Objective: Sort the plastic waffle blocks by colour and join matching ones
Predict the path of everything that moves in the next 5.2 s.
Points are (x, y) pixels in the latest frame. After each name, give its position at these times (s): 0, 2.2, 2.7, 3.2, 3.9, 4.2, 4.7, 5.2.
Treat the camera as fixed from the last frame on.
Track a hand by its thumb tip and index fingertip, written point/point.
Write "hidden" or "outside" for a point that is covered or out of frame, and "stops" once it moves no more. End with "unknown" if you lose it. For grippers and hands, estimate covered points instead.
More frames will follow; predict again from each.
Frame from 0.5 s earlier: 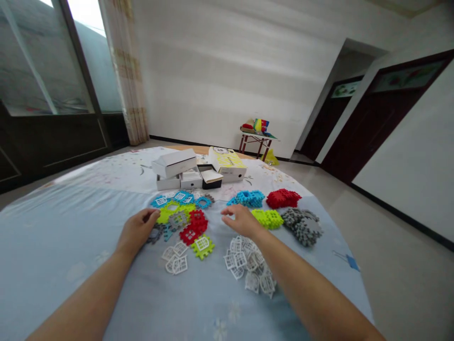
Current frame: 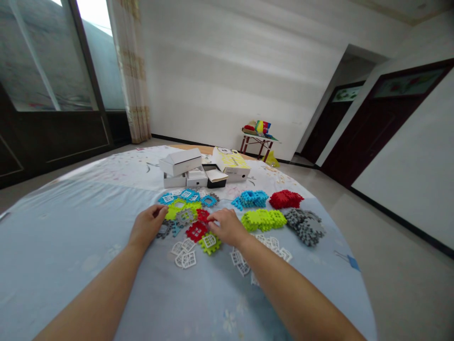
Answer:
red waffle block: (203, 217) (294, 196) hidden hidden hidden hidden hidden hidden
red waffle block with window holes: hidden (223, 211) (223, 211) (223, 211) (223, 211) (223, 211) (232, 199) (299, 186)
right hand: (210, 224)/(207, 223) (297, 188)/(302, 191) (289, 192)/(282, 193) (275, 215)/(269, 218) (275, 220)/(269, 223) (274, 220)/(269, 223) (273, 219)/(270, 224) (270, 221)/(266, 225)

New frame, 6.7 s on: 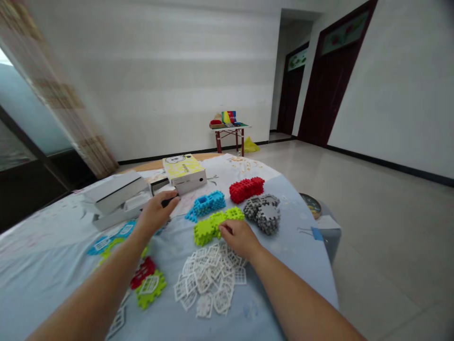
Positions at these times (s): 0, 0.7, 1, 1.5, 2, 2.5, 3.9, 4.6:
blue waffle block with round hole: hidden (156, 225) (175, 226) (178, 241) (176, 243) (218, 191) hidden hidden
solid grey waffle block: hidden hidden hidden hidden hidden hidden (156, 227) (174, 235)
left hand: (179, 199)/(177, 194) (161, 229)/(158, 228) (168, 225)/(172, 233) (173, 254)/(184, 229) (169, 253)/(181, 234) (222, 195)/(214, 189) (153, 236)/(155, 231) (168, 231)/(169, 233)
right hand: (222, 228)/(220, 234) (224, 228)/(222, 233) (224, 228)/(222, 233) (223, 228)/(222, 233) (223, 227)/(222, 234) (223, 227)/(223, 234) (231, 226)/(229, 230) (228, 234)/(226, 237)

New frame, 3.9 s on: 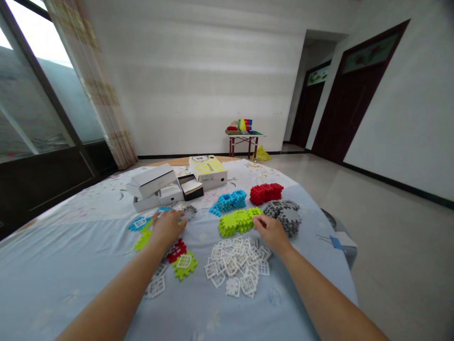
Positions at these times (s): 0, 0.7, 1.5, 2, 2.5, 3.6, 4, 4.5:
solid grey waffle block: (186, 214) (200, 223) (221, 195) (293, 194) (291, 202) stops
grey waffle block with window holes: hidden (191, 209) (191, 209) (191, 209) (191, 209) (191, 209) (192, 211) (204, 229)
left hand: (185, 220)/(184, 217) (198, 218)/(196, 221) (226, 203)/(219, 192) (296, 201)/(288, 190) (293, 195)/(282, 188) (191, 217)/(192, 213) (192, 216)/(192, 218) (188, 213)/(187, 214)
right hand: (255, 221)/(252, 224) (253, 227)/(249, 231) (249, 229)/(246, 233) unknown

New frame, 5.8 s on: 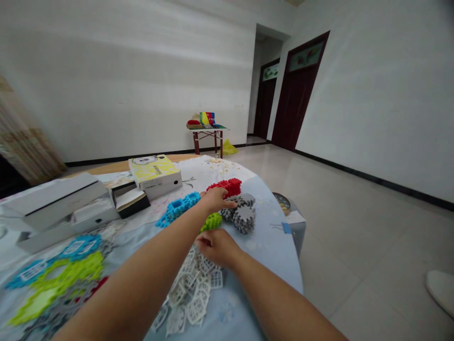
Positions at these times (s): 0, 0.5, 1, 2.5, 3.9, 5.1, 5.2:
lime green waffle block: (107, 320) (107, 320) (107, 320) (107, 320) (185, 229) hidden hidden
white lattice window piece: (106, 313) (106, 313) (106, 313) (133, 295) hidden hidden hidden
left hand: (237, 204)/(227, 200) (150, 208)/(150, 205) (28, 278)/(34, 273) (59, 274)/(71, 266) (62, 273)/(72, 264) (65, 273)/(73, 264) (67, 272)/(71, 263)
right hand: (199, 244)/(198, 249) (198, 246)/(195, 249) (188, 263)/(187, 257) (127, 313)/(110, 292) (177, 244)/(182, 220) (93, 333)/(88, 314) (99, 325)/(94, 307)

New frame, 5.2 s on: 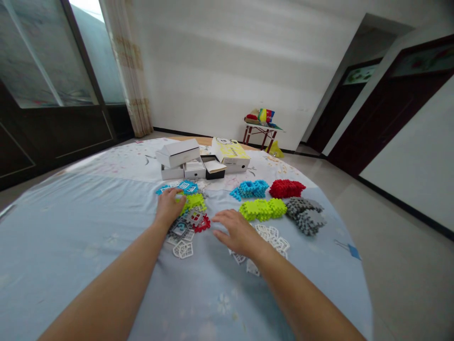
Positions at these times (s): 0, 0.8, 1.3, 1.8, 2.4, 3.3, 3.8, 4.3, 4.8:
white lattice window piece: hidden hidden hidden (221, 212) (252, 226) hidden hidden hidden hidden
blue waffle block with white window: (189, 188) (198, 192) (200, 201) stops
left hand: (184, 196)/(183, 192) (200, 195)/(199, 189) (179, 188)/(183, 189) (174, 193)/(178, 193) (190, 206)/(189, 202) (210, 204)/(209, 201) (198, 198)/(197, 196) (179, 206)/(178, 203) (176, 197)/(175, 198)
right hand: (214, 234)/(210, 223) (224, 226)/(220, 216) (224, 226)/(219, 217) (219, 216)/(215, 209) (247, 223)/(242, 217) (259, 222)/(255, 217) (260, 223)/(255, 218) unknown

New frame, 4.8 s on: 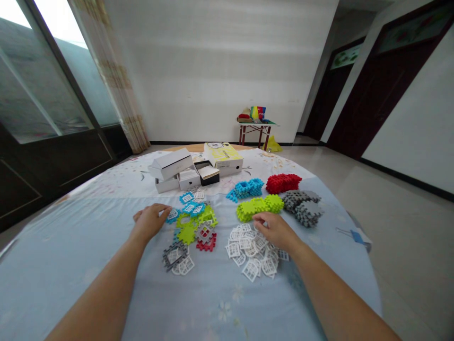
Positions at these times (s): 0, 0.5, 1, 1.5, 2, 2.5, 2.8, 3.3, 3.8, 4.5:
white lattice window piece: hidden hidden hidden hidden hidden hidden hidden (181, 213) (241, 228) hidden
blue waffle block with white window: (194, 208) (194, 208) (194, 208) (194, 208) (194, 208) (188, 218) stops
left hand: (171, 209)/(171, 209) (218, 216)/(221, 216) (187, 208)/(187, 206) (201, 196)/(201, 193) (203, 197)/(202, 191) (196, 206)/(196, 206) (193, 203)/(192, 206) (190, 209)/(192, 205) (247, 230)/(244, 235) (192, 210)/(190, 207)

